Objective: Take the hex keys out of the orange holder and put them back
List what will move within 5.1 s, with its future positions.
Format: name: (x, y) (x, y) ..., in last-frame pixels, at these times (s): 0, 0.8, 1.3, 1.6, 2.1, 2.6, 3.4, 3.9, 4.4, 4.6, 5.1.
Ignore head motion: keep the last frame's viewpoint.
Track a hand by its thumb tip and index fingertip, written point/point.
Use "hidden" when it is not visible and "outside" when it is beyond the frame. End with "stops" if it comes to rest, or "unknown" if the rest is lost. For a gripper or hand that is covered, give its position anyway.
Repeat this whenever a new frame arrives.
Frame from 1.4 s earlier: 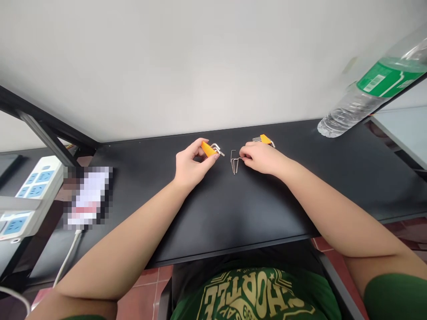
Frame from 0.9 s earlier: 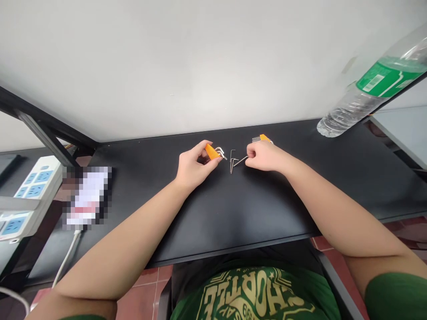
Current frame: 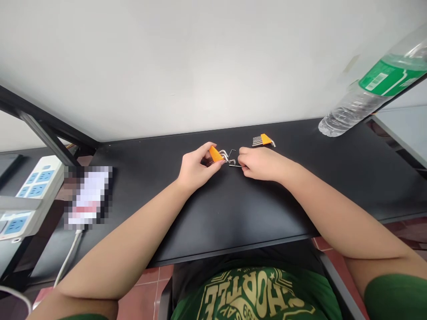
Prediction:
orange hex key holder: (216, 155) (219, 158) (221, 161) (222, 162) (222, 163) (226, 167) (225, 166) (225, 166) (226, 166) (225, 166) (213, 154)
medium silver hex key: (236, 165) (231, 157) (233, 160) (232, 157) (233, 158) (231, 165) hidden hidden hidden hidden hidden
left hand: (222, 161)/(217, 149) (225, 165)/(220, 152) (226, 168)/(223, 155) (226, 168)/(224, 155) (227, 168)/(224, 156) (229, 173)/(229, 163) (229, 174)/(227, 160) (229, 173)/(227, 161) (229, 173)/(228, 161) (229, 172)/(228, 161) (221, 161)/(214, 148)
right hand: (247, 167)/(249, 170) (241, 162)/(242, 163) (242, 164)/(243, 164) (242, 159)/(244, 162) (241, 159)/(244, 162) (232, 166)/(236, 170) (237, 162)/(238, 162) (238, 164)/(240, 164) (238, 162)/(235, 163) (238, 159)/(236, 164) (241, 161)/(239, 164)

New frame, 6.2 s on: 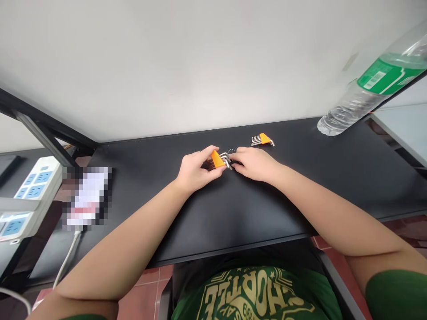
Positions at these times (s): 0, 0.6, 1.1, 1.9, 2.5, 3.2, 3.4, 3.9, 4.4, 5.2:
orange hex key holder: (218, 159) (219, 162) (220, 162) (222, 166) (224, 169) (221, 162) (222, 165) (222, 166) (222, 165) (227, 173)
thin silver hex key: hidden hidden hidden hidden hidden (232, 159) (240, 164) (229, 158) (229, 158) (227, 166)
left hand: (223, 167)/(219, 152) (225, 168)/(221, 154) (226, 170)/(222, 155) (228, 174)/(226, 160) (230, 176)/(228, 164) (226, 170)/(222, 156) (227, 172)/(224, 158) (228, 173)/(225, 158) (227, 173)/(224, 158) (231, 178)/(230, 163)
right hand: (235, 165)/(232, 165) (245, 165)/(246, 165) (241, 153)/(235, 160) (243, 154)/(234, 163) (236, 163)/(227, 169) (238, 161)/(238, 166) (249, 167)/(251, 167) (240, 157)/(237, 163) (241, 156)/(235, 162) (234, 164)/(227, 169)

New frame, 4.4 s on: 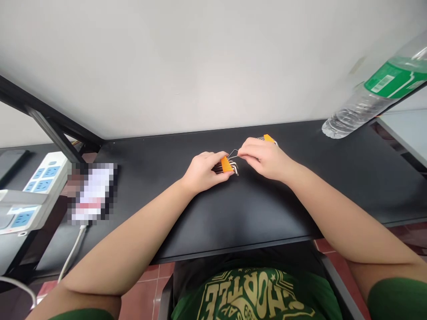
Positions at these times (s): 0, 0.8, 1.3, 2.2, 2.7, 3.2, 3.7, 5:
orange hex key holder: (226, 164) (231, 172) (221, 157) (227, 165) (227, 165) (227, 165) (230, 170) (225, 163)
tiny silver hex key: (232, 153) (233, 152) (233, 152) (233, 157) (234, 158) (233, 157) (235, 161) hidden
left hand: (231, 172)/(229, 157) (235, 177)/(234, 163) (226, 165)/(222, 148) (230, 172)/(229, 156) (231, 173)/(230, 157) (230, 173)/(230, 157) (233, 175)/(234, 161) (230, 168)/(227, 161)
right hand: (246, 155)/(240, 162) (238, 163)/(232, 169) (240, 156)/(231, 153) (246, 161)/(246, 164) (245, 160)/(244, 166) (246, 159)/(244, 166) (241, 160)/(239, 165) (230, 167)/(225, 160)

